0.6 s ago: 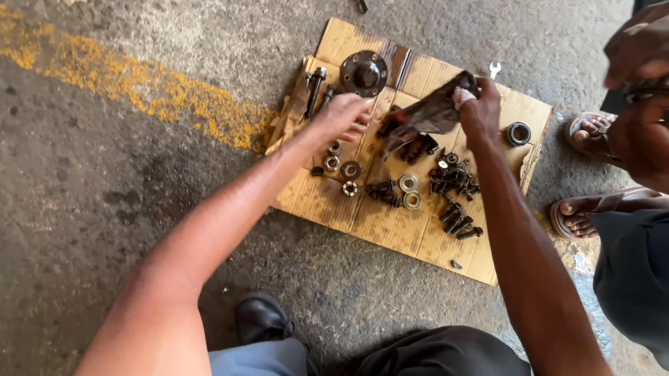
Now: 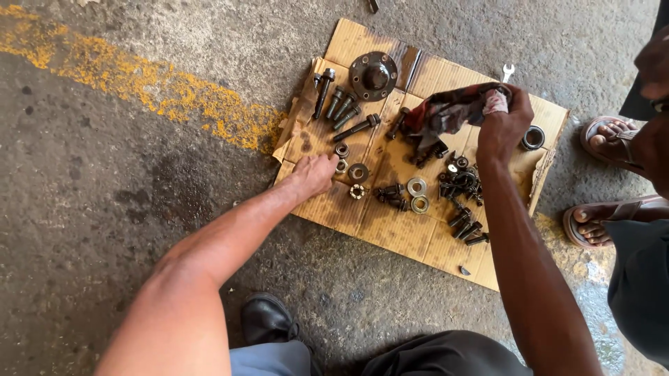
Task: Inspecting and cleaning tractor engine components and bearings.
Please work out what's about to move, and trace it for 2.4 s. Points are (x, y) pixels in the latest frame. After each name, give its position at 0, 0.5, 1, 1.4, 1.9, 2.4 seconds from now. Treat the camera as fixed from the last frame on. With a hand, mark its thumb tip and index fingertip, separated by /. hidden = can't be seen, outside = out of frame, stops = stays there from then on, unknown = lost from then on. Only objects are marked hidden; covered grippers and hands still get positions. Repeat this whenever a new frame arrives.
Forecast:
dirty checkered rag: (450, 111) (491, 72) (302, 7) (280, 33) outside outside
left hand: (325, 180)/(327, 164) (327, 83)/(329, 76) outside outside outside outside
right hand: (492, 93)/(489, 89) (528, 53)/(531, 44) outside outside outside outside

